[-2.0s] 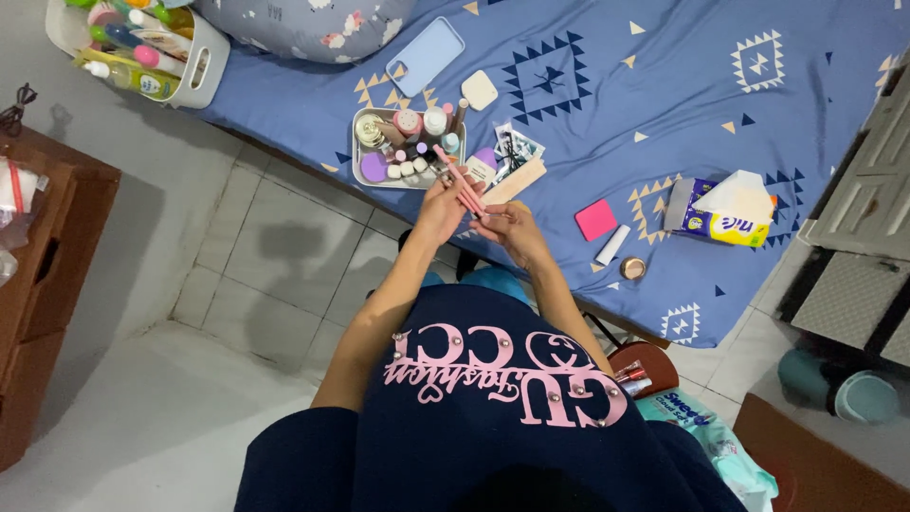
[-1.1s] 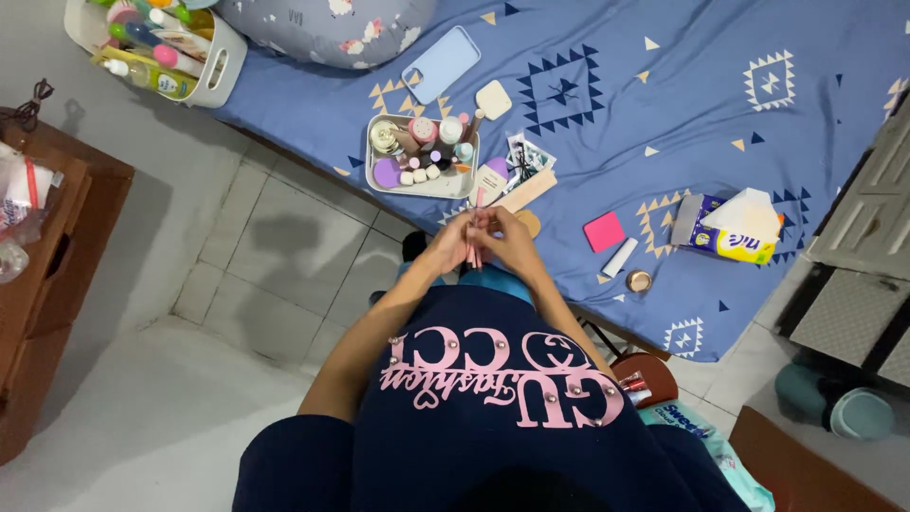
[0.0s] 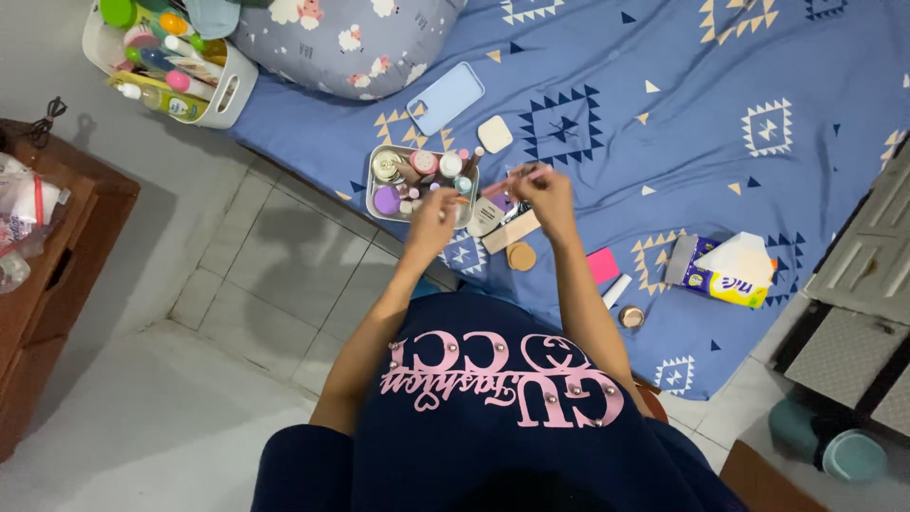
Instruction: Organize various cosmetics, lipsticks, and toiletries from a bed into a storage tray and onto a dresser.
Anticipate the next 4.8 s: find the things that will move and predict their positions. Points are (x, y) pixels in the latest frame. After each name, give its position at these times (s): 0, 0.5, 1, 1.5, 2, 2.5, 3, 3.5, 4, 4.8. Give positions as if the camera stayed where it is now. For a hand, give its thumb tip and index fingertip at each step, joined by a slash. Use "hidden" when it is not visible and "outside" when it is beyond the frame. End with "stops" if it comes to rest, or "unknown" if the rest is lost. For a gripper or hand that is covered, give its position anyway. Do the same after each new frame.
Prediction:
bunch of pink cosmetic pencils: (512, 181) (465, 156) stops
cream square compact: (495, 134) (495, 134) (495, 134) (495, 134) (481, 126) (522, 213) (570, 216) stops
long beige box: (510, 232) (510, 232) (510, 232) (510, 232) (510, 232) (510, 232) (510, 232) (524, 223) (546, 249) (538, 246)
blue and white printed packets: (530, 187) (530, 187) (530, 187) (530, 187) (530, 187) (530, 187) (530, 187) (530, 187) (530, 187) (529, 213)
left hand: (455, 210)/(459, 196) (453, 191)/(457, 177) (448, 198)/(452, 181) (450, 226)/(449, 222) (438, 233)/(441, 227) (441, 227)/(448, 214) (455, 218)/(459, 209) (455, 223)/(455, 219) (445, 251)/(450, 246) (469, 237)/(474, 230)
right hand: (513, 178)/(513, 177) (464, 165)/(470, 154) (472, 172)/(469, 152) (511, 170)/(512, 164) (477, 142)/(498, 123) (532, 218)/(538, 207) (572, 234)/(592, 236) (531, 218)/(547, 219) (560, 241)/(595, 240) (550, 192)/(553, 177)

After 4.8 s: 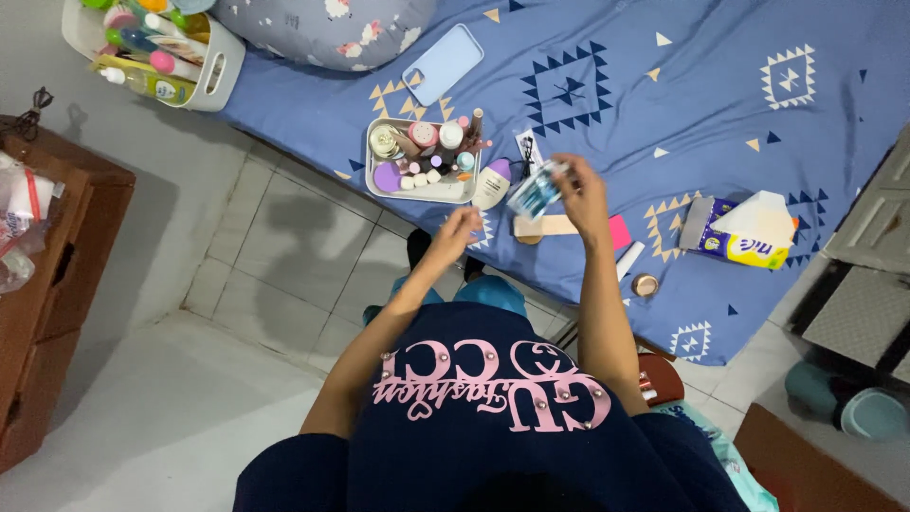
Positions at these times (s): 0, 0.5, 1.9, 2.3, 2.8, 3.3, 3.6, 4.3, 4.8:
blue and white printed packets: (537, 191) (484, 210) hidden hidden hidden hidden hidden hidden hidden
small orange-tipped tube: (462, 178) (462, 178) (462, 178) (462, 178) (462, 178) (462, 178) (462, 178) (481, 174) (485, 174)
left hand: (475, 219)/(480, 212) (459, 198)/(484, 195) (391, 195)/(380, 171) (374, 193)/(370, 183) (383, 202)/(363, 183) (419, 225)/(414, 226) (429, 226)/(425, 225) (470, 211)/(477, 189) (469, 206)/(475, 198)
right hand: (559, 168)/(562, 152) (502, 193)/(506, 183) (375, 155)/(360, 153) (374, 169)/(365, 166) (397, 203)/(385, 192) (486, 150)/(489, 149) (477, 140)/(481, 133) (487, 188)/(493, 169) (483, 176)/(491, 170)

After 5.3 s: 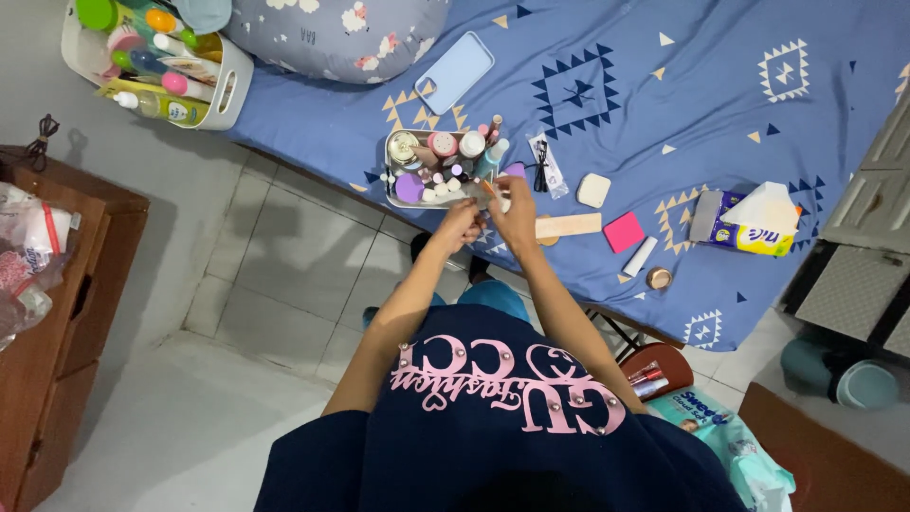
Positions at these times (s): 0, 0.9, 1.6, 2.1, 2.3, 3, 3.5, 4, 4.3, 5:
white cosmetics tray: (439, 168) (439, 168) (439, 168) (439, 168) (439, 168) (427, 179) (310, 281) (128, 428) (40, 459) outside
small orange-tipped tube: (488, 188) (482, 181) (464, 188) (454, 190) (124, 316) stops
left hand: (481, 205)/(484, 206) (479, 205)/(492, 193) (441, 216)/(455, 205) (385, 210)/(385, 207) (377, 198)/(369, 186) (377, 212)/(373, 208) (297, 340)/(294, 342) (128, 502)/(133, 497) outside outside
right hand: (493, 197)/(498, 180) (485, 170)/(489, 160) (475, 200)/(477, 197) (466, 196)/(466, 191) (490, 195)/(500, 188) (476, 200)/(476, 187) (357, 263)/(349, 252) (158, 394)/(148, 384) (64, 425)/(54, 419) (12, 414)/(4, 406)

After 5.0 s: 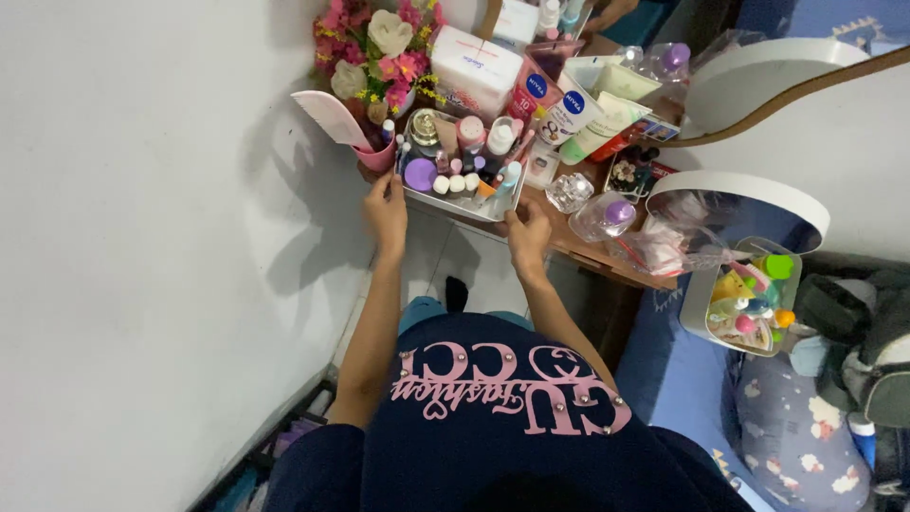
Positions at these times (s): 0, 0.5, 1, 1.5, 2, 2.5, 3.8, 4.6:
long beige box: outside outside outside outside outside outside outside (617, 362)
white bottle with purple cap: outside outside outside outside outside outside outside (534, 310)
left hand: (398, 176)/(396, 171) (409, 185)/(399, 172) (431, 196)/(434, 174) (419, 193)/(425, 173) (448, 223)/(446, 227) (545, 355)/(554, 357) outside (540, 334)/(541, 313)
right hand: (508, 210)/(510, 199) (510, 200)/(522, 187) (437, 109)/(445, 103) (450, 125)/(452, 113) (516, 170)/(518, 182) (553, 347)/(541, 348) outside (605, 354)/(603, 362)

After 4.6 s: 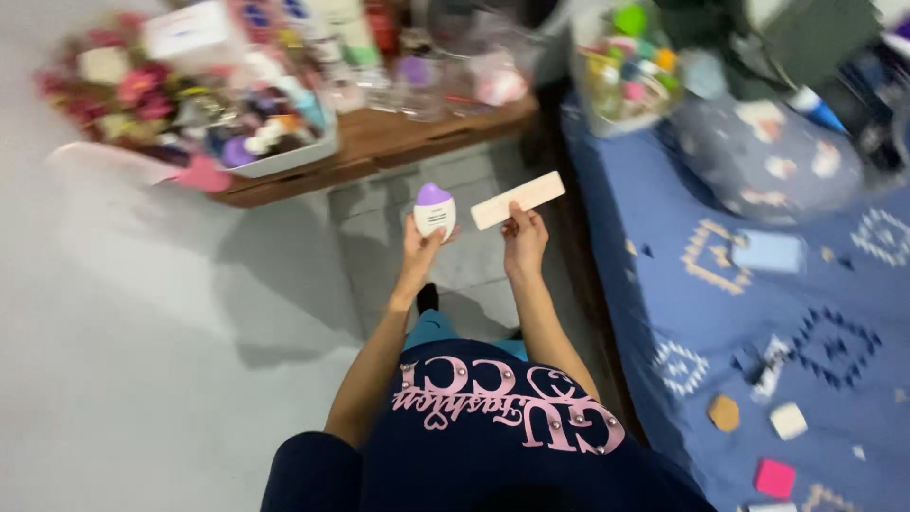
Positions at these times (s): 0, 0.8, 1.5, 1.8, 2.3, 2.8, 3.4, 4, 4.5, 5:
long beige box: (518, 201) (362, 153) (366, 137) (364, 138) (318, 151) (358, 197) (524, 204) (494, 199) (377, 227) (390, 202)
white bottle with purple cap: (434, 212) (259, 164) (307, 122) (310, 129) stops
clear faceted glass bottle: (381, 88) (381, 88) (381, 88) (381, 88) (359, 84) (369, 101) (639, 263) (679, 285) stops
clear bottle with purple cap: (418, 85) (418, 85) (418, 85) (418, 85) (418, 85) (418, 85) (418, 85) (418, 85) (404, 97) (472, 161)
left hand: (443, 227)/(436, 209) (276, 169)/(261, 157) (310, 134)/(291, 125) (312, 139)/(300, 139) (329, 174)/(331, 166) (355, 212)/(359, 205) (503, 214)/(511, 211) (476, 214)/(475, 210) (354, 225)/(366, 227) (360, 185)/(378, 196)
right hand: (516, 204)/(519, 213) (377, 159)/(380, 157) (377, 148)/(379, 145) (374, 149)/(375, 147) (362, 87)/(356, 54) (380, 113)/(376, 82) (648, 275)/(652, 277) (669, 157)/(675, 155) (392, 104)/(395, 61) (470, 159)/(481, 134)

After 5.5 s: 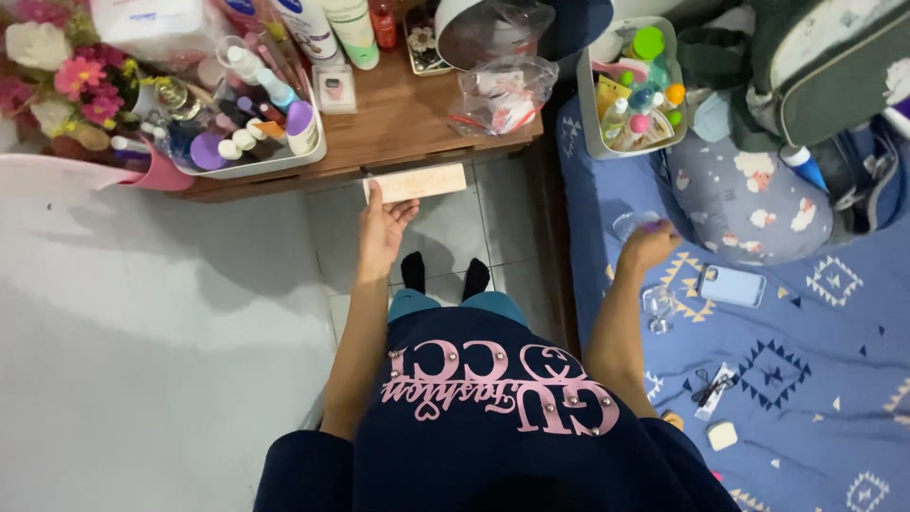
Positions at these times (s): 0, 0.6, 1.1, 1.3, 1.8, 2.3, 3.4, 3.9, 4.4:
long beige box: (414, 183) (385, 190) (386, 165) (386, 135) (363, 89) (358, 78) stops
clear bottle with purple cap: (638, 228) (640, 222) (640, 222) (640, 222) (640, 222) (640, 222) (640, 222) (644, 216) (536, 179)
small clear square case: (336, 88) (336, 88) (358, 82) (394, 88) (420, 133) (413, 115) (398, 59) stops
left hand: (370, 183)/(401, 186) (363, 195)/(373, 196) (370, 166)/(381, 168) (368, 136)/(378, 136) (385, 128)/(368, 104) (394, 132)/(385, 85) (389, 139)/(375, 100) (487, 194)/(485, 198) (387, 118)/(365, 67)
right hand: (658, 219)/(665, 217) (386, 127)/(382, 92) (361, 110)/(355, 62) (390, 118)/(397, 71) (413, 155)/(427, 114) (409, 144)/(413, 100) (405, 127)/(396, 104) (634, 222)/(659, 204) (552, 179)/(559, 155)

